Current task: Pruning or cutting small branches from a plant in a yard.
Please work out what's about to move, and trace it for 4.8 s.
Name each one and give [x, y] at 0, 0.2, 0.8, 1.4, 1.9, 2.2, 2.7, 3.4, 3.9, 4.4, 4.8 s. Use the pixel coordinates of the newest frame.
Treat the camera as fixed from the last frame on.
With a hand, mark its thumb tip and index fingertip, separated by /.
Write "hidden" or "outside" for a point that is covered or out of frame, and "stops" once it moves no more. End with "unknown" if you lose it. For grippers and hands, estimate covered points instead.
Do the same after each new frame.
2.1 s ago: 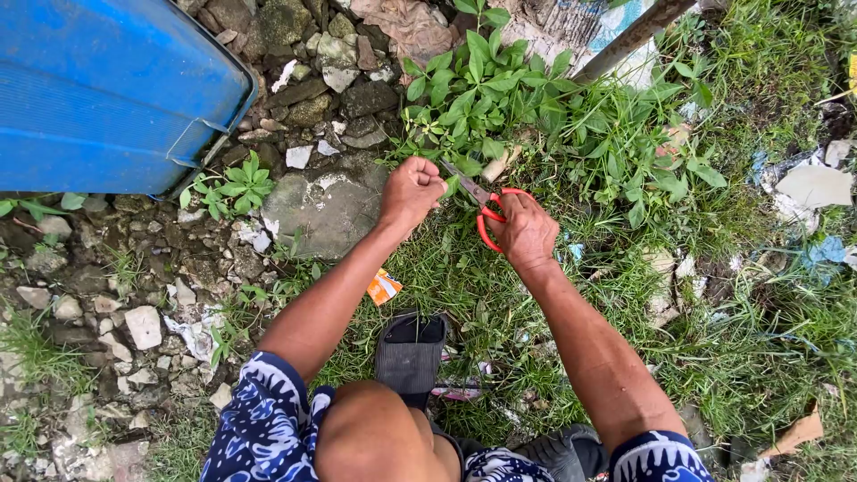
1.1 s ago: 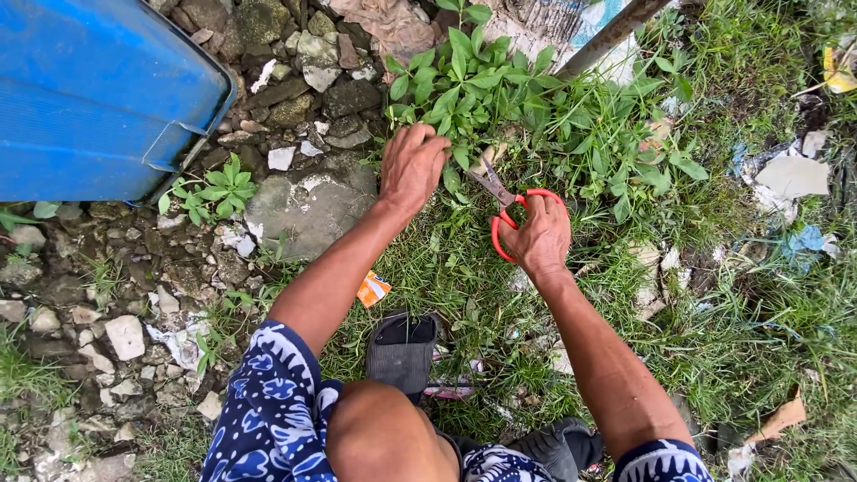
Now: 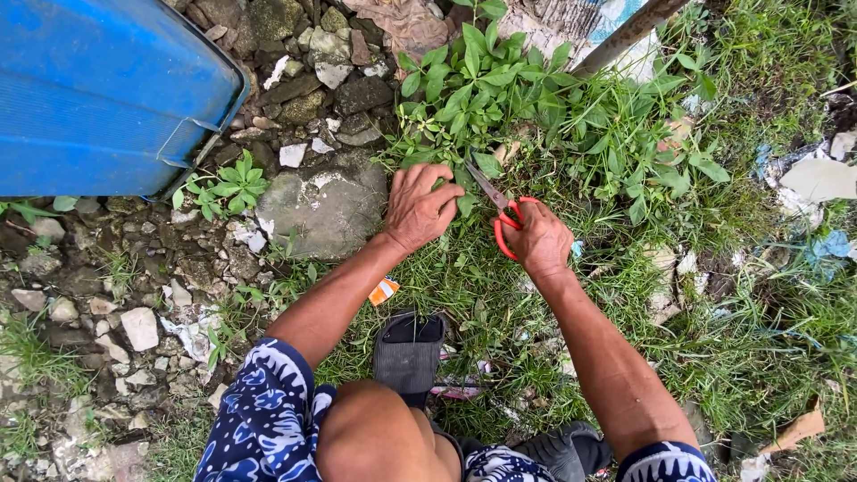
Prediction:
red-handled scissors: [503, 206] [519, 212] [520, 207] [500, 185] [496, 181] [494, 189] [505, 186] [493, 180] [491, 189] [500, 197] [471, 190]
left hand: [453, 202]/[457, 194] [438, 217]/[447, 212] [453, 168]/[442, 138] [454, 158]/[455, 131] [455, 162]/[471, 139] [451, 162]/[470, 144] [430, 179]/[438, 179] [417, 156]/[412, 132] [440, 174]/[436, 154] [382, 157]/[385, 156] [397, 145]/[374, 113]
right hand: [501, 218]/[520, 213] [505, 227]/[533, 222] [500, 228]/[537, 207] [490, 208]/[520, 178] [494, 203]/[512, 173] [495, 202]/[512, 183] [490, 204]/[521, 184] [486, 201]/[514, 173] [487, 203]/[512, 194] [479, 217]/[518, 194] [464, 211]/[490, 181]

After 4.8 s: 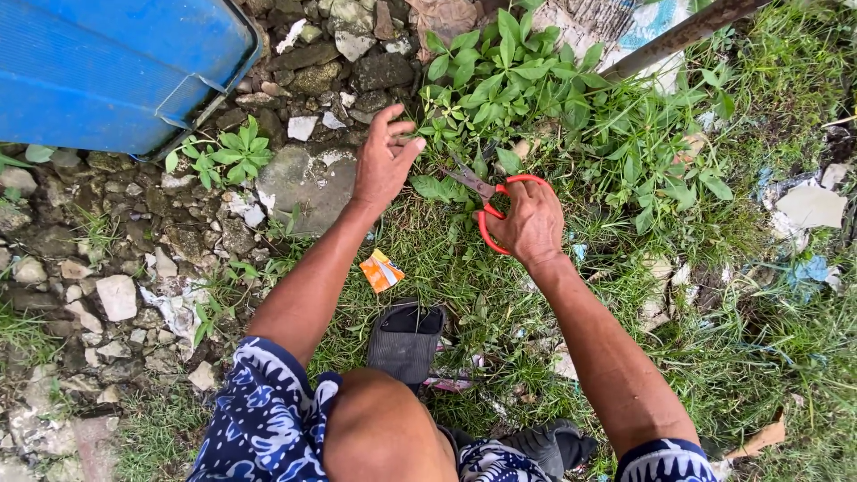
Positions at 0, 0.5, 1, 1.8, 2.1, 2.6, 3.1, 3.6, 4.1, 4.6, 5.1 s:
red-handled scissors: [490, 194] [476, 187] [482, 205] [499, 194] [488, 184] [483, 206] [514, 207] [492, 185] [486, 192] [484, 187] [484, 197]
left hand: [420, 141]/[399, 107] [429, 147]/[422, 118] [421, 165]/[426, 139] [442, 156]/[434, 114] [444, 157]/[447, 124] [433, 170]/[442, 139] [421, 159]/[426, 152] [437, 148]/[437, 113] [425, 146]/[428, 113] [436, 153]/[440, 126] [417, 146]/[420, 124]
right hand: [481, 214]/[510, 186] [471, 205]/[498, 174] [483, 216]/[503, 212] [481, 215]/[518, 188] [473, 206]/[505, 174] [476, 219]/[503, 211] [491, 226]/[531, 210] [485, 205]/[513, 180] [478, 204]/[508, 200] [471, 212]/[504, 174] [483, 211]/[510, 208]

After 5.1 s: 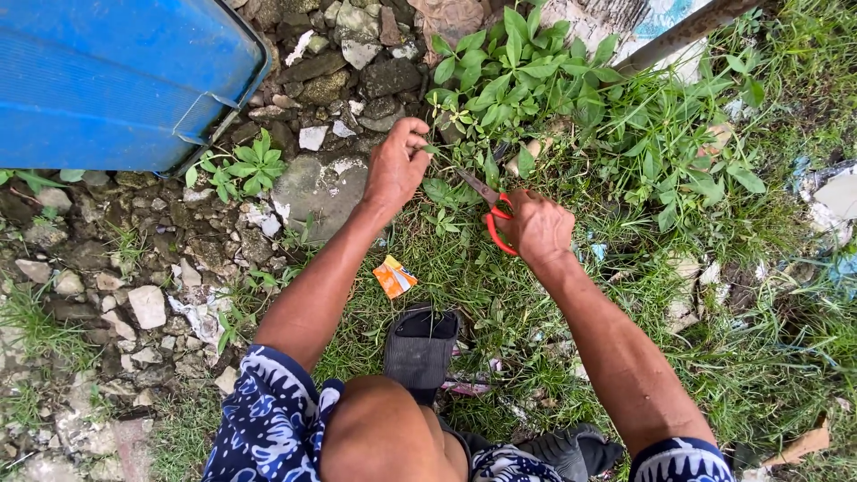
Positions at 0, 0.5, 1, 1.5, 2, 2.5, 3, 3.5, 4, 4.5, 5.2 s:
red-handled scissors: [493, 199] [514, 206] [498, 191] [495, 205] [527, 206] [514, 190] [520, 206] [552, 199] [542, 178] [541, 210] [551, 200]
left hand: [423, 151]/[425, 129] [447, 151]/[446, 133] [448, 148]/[454, 129] [439, 163]/[450, 146] [475, 148]/[474, 135] [479, 156]/[475, 142] [474, 170]/[477, 157] [495, 134]/[499, 150] [486, 136]/[515, 115] [498, 156]/[508, 144] [490, 144]/[490, 112]
right hand: [492, 213]/[520, 210] [500, 221]/[535, 204] [490, 212]/[520, 188] [497, 218]/[518, 211] [516, 226]/[548, 207] [508, 211]/[536, 183] [520, 218]/[538, 212] [527, 219]/[574, 198] [535, 199]/[566, 174] [537, 226]/[560, 228] [531, 219]/[570, 204]

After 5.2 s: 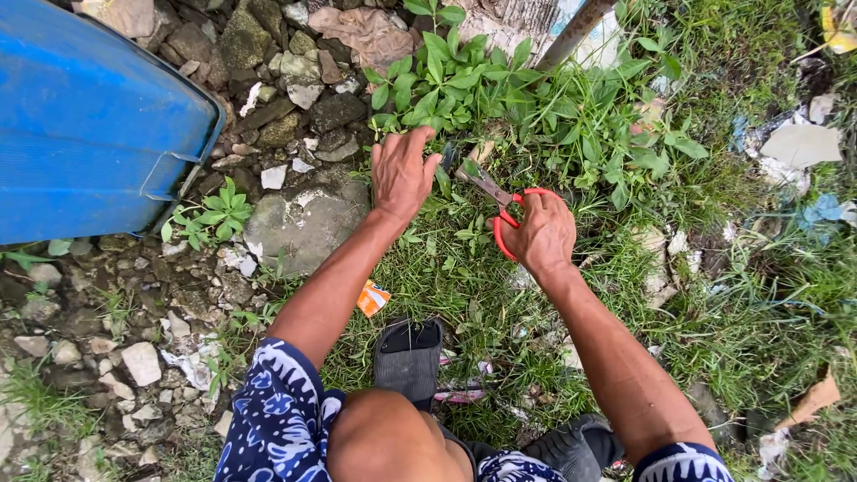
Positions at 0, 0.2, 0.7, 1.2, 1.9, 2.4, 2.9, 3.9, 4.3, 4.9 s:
red-handled scissors: [506, 201] [502, 192] [494, 176] [499, 168] [497, 192] [497, 238] [485, 197] [498, 206] [499, 195] [471, 168]
left hand: [438, 157]/[429, 129] [446, 150]/[440, 115] [439, 142]/[441, 122] [441, 144]/[442, 126] [425, 154]/[419, 141] [417, 158]/[408, 142] [422, 158]/[410, 141] [426, 170]/[410, 159] [422, 156]/[412, 133] [422, 154]/[412, 136]
right hand: [490, 222]/[525, 202] [492, 211]/[524, 186] [488, 195]/[515, 169] [500, 190]/[520, 161] [501, 204]/[519, 201] [496, 256]/[517, 229] [482, 218]/[506, 190] [485, 227]/[516, 209] [491, 217]/[520, 192] [466, 190]/[489, 162]

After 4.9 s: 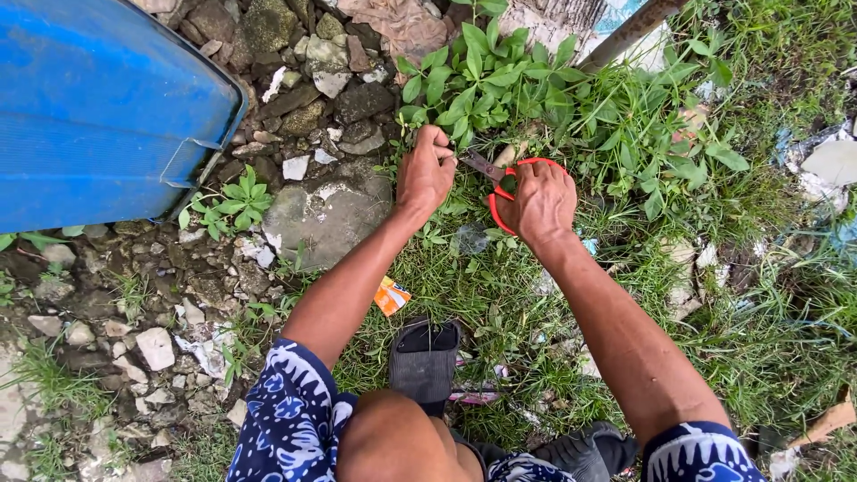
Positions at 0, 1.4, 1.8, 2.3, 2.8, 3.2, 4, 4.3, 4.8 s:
red-handled scissors: [499, 177] [498, 173] [530, 214] [550, 219] [547, 192] [544, 177] [550, 204] [567, 205] [566, 179]
small green leafy sprig: hidden [464, 151] [509, 213] [514, 235] stops
left hand: [449, 158]/[441, 139] [452, 161]/[441, 144] [464, 214]/[468, 208] [485, 159]/[481, 138] [468, 143]/[482, 126] [487, 142]/[493, 128] [487, 156]/[502, 134] [516, 143]/[525, 100] [520, 126]/[532, 95]
right hand: [493, 199]/[520, 172] [498, 189]/[519, 173] [526, 227]/[550, 229] [532, 241]/[569, 219] [543, 217]/[572, 184] [542, 202]/[570, 169] [545, 217]/[570, 212] [547, 222]/[587, 207] [545, 201]/[588, 177]

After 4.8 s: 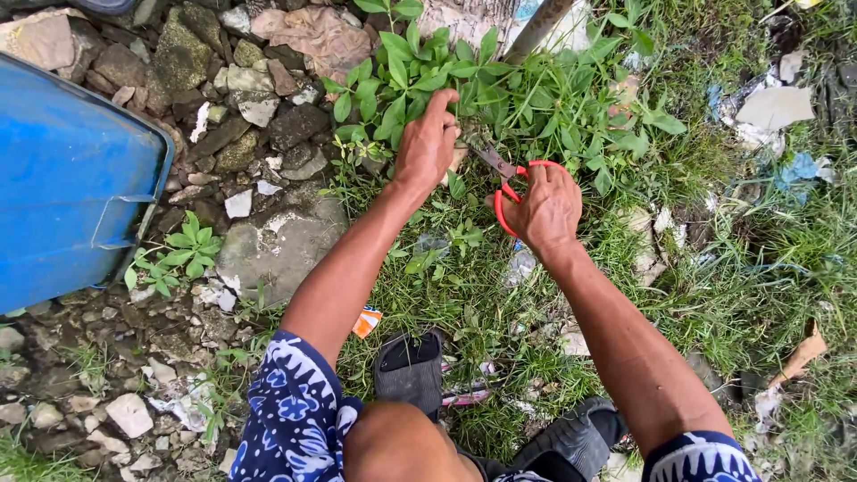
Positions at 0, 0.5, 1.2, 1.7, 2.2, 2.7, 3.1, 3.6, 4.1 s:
red-handled scissors: [509, 173] [486, 164] [505, 192] [476, 177] [508, 213] [626, 235] [586, 178] [539, 170] [590, 198]
left hand: [452, 129]/[456, 96] [447, 145]/[447, 121] [431, 146]/[424, 122] [432, 147]/[424, 122] [442, 178]/[446, 165] [447, 272]/[442, 278] [431, 241]/[438, 240] [434, 275]/[441, 258] [459, 227]/[453, 220]
right hand: [493, 198]/[529, 167] [478, 188]/[509, 168] [491, 208]/[521, 214] [474, 202]/[498, 171] [507, 228]/[527, 216] [629, 254]/[644, 243] [569, 207]/[600, 192] [522, 192]/[549, 168] [573, 223]/[602, 201]

